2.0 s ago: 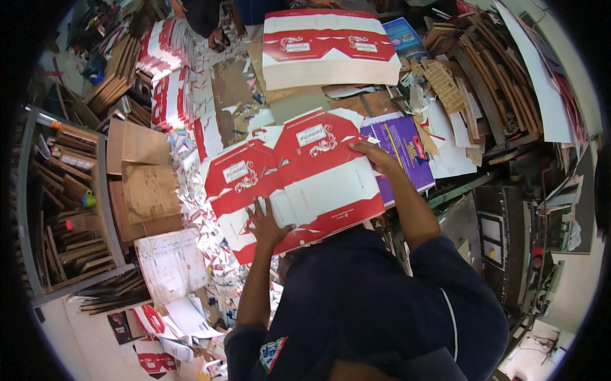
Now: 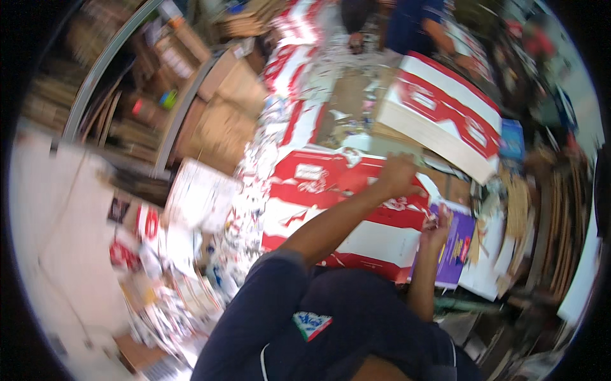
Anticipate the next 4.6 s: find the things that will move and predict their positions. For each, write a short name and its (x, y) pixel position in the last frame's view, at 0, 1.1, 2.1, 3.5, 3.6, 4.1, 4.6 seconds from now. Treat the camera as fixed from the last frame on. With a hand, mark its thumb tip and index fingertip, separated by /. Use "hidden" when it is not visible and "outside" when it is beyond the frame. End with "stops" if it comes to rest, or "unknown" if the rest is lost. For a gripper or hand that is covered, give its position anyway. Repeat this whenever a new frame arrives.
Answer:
left hand: (423, 197)/(412, 174) (416, 202)/(415, 181) (334, 191)/(321, 173) (335, 224)/(333, 204) (337, 222)/(332, 196) (333, 222)/(342, 203) (336, 230)/(341, 208)
right hand: (448, 211)/(444, 205) (422, 177)/(447, 155) (415, 180)/(411, 191) (398, 155)/(413, 163) (402, 167)/(414, 175) (411, 185)/(422, 194) (406, 157)/(416, 168)

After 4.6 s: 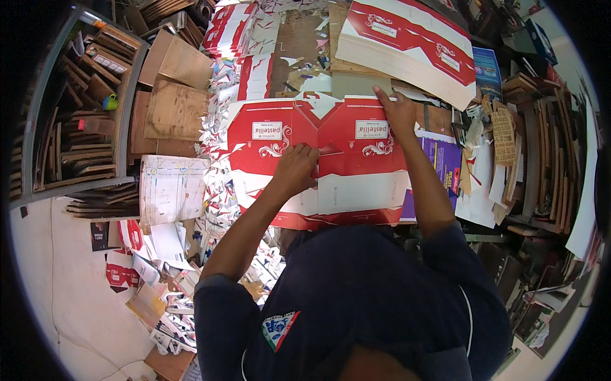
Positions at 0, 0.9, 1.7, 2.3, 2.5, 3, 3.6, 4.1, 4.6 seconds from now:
bundle of red and white carton blanks: (361, 166) (373, 162) (376, 164) (369, 164) (374, 167) (373, 165) (382, 169) (370, 165) (367, 162)
left hand: (314, 185)/(314, 160) (319, 172)/(316, 152) (324, 180)/(329, 172) (332, 164)/(331, 165) (332, 169)/(339, 172) (329, 157)/(343, 161) (330, 158)/(341, 161) (196, 172)/(212, 169) (344, 154)/(327, 142)
right hand: (376, 90)/(389, 101) (411, 95)/(414, 101) (421, 102)/(418, 113) (407, 105)/(408, 118) (413, 100)/(413, 108) (413, 101)/(414, 107) (426, 101)/(420, 110) (406, 93)/(407, 104) (393, 93)/(396, 103)

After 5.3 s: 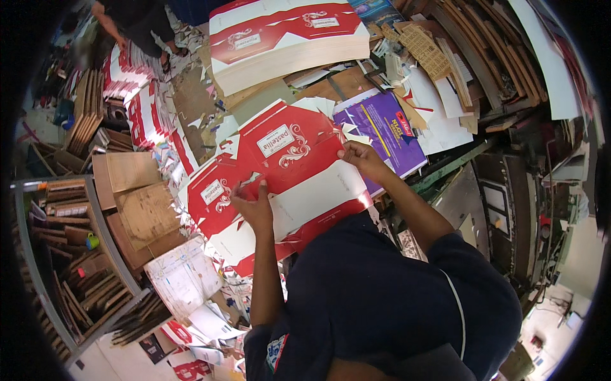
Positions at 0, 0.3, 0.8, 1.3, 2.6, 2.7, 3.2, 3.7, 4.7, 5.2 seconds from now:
bundle of red and white carton blanks: (298, 171) (301, 169) (298, 173) (296, 170) (304, 168) (304, 171) (218, 275) (363, 103) (229, 186) (223, 188)
left hand: (256, 180)/(239, 181) (329, 158)/(320, 139) (340, 151)/(329, 141) (338, 149)/(325, 143) (297, 247)/(279, 218) (297, 245)/(279, 217) (289, 231)/(277, 214) (300, 243)/(280, 215) (224, 234)/(211, 231) (234, 230)/(220, 231)
right hand: (338, 156)/(339, 156) (338, 166)/(337, 159) (336, 172)/(337, 170) (335, 169)/(340, 166) (347, 183)/(348, 179) (345, 189)/(349, 186) (259, 297)/(261, 283) (410, 76)/(414, 77) (270, 184)/(268, 172) (275, 189)/(274, 172)

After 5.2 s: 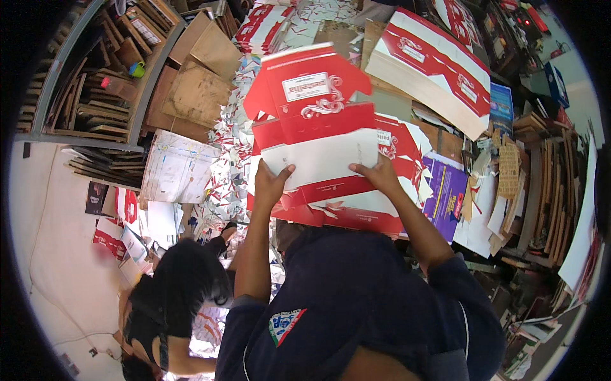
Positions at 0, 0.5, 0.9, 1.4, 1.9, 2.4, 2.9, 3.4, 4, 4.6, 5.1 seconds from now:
bundle of red and white carton blanks: (315, 129) (314, 156) (322, 157) (305, 141) (320, 149) (329, 146) (324, 147) (323, 151) (322, 152) (321, 149) (328, 149)
left hand: (291, 166)/(276, 156) (292, 173)/(289, 172) (311, 168)/(299, 168) (300, 180)/(277, 181) (320, 147)/(309, 132) (326, 147)/(314, 130) (324, 147)/(315, 132) (329, 147)/(321, 129) (327, 147)/(322, 130) (329, 143)/(324, 125) (335, 143)/(329, 127)
right hand: (353, 166)/(360, 154) (362, 182)/(358, 181) (376, 159)/(372, 159) (364, 146)/(362, 133) (363, 155)/(364, 143) (364, 139)/(366, 143) (358, 147)/(368, 142) (362, 137)/(369, 138) (357, 139)/(363, 142) (360, 133)/(366, 130) (360, 106)/(365, 116)

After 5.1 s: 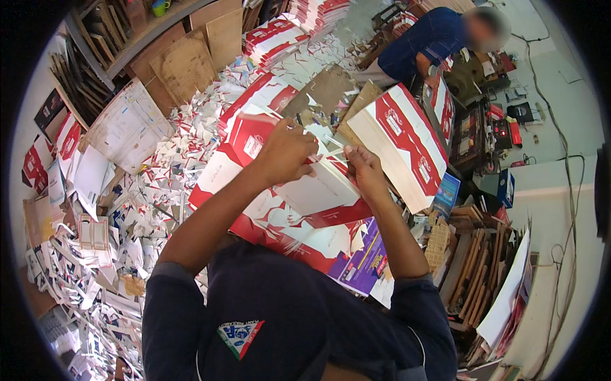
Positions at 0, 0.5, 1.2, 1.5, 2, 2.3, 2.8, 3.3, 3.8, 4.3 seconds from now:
bundle of red and white carton blanks: (301, 173) (299, 172) (296, 178) (301, 179) (303, 181) (300, 181) (299, 184) (302, 184) (306, 186) (292, 195)
left hand: (310, 171)/(310, 155) (309, 173)/(308, 156) (307, 180)/(307, 163) (309, 180)/(310, 163) (305, 175)/(306, 158) (304, 182)/(304, 165) (302, 180)/(303, 162) (303, 181)/(309, 166) (303, 173)/(311, 160) (309, 189)/(320, 179)
right hand: (346, 148)/(345, 159) (463, 89)/(444, 85) (331, 176)/(330, 177) (335, 182)/(335, 177) (325, 173)/(332, 168) (339, 166)/(337, 169) (340, 85)/(347, 58) (327, 199)/(329, 184) (327, 200)/(329, 188) (335, 186)/(325, 187)

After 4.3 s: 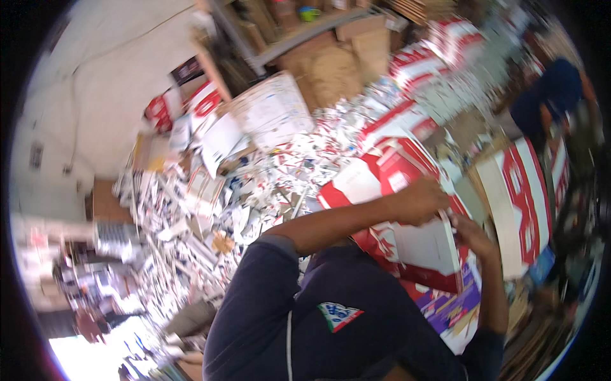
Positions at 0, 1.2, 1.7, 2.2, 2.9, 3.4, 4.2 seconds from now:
bundle of red and white carton blanks: (415, 217) (416, 223) (430, 207) (437, 202) (436, 199) (434, 198) (428, 198)
left hand: (431, 216)/(443, 210) (422, 229)/(429, 219) (428, 199)/(435, 191) (441, 221)/(466, 191) (459, 223)/(460, 205) (458, 227)/(458, 207) (456, 220)/(459, 210)
right hand: (453, 221)/(444, 221) (464, 138)/(464, 120) (467, 263)/(468, 235) (462, 233)/(467, 225) (467, 230)/(477, 225) (468, 232)/(470, 225) (464, 223)/(468, 214)

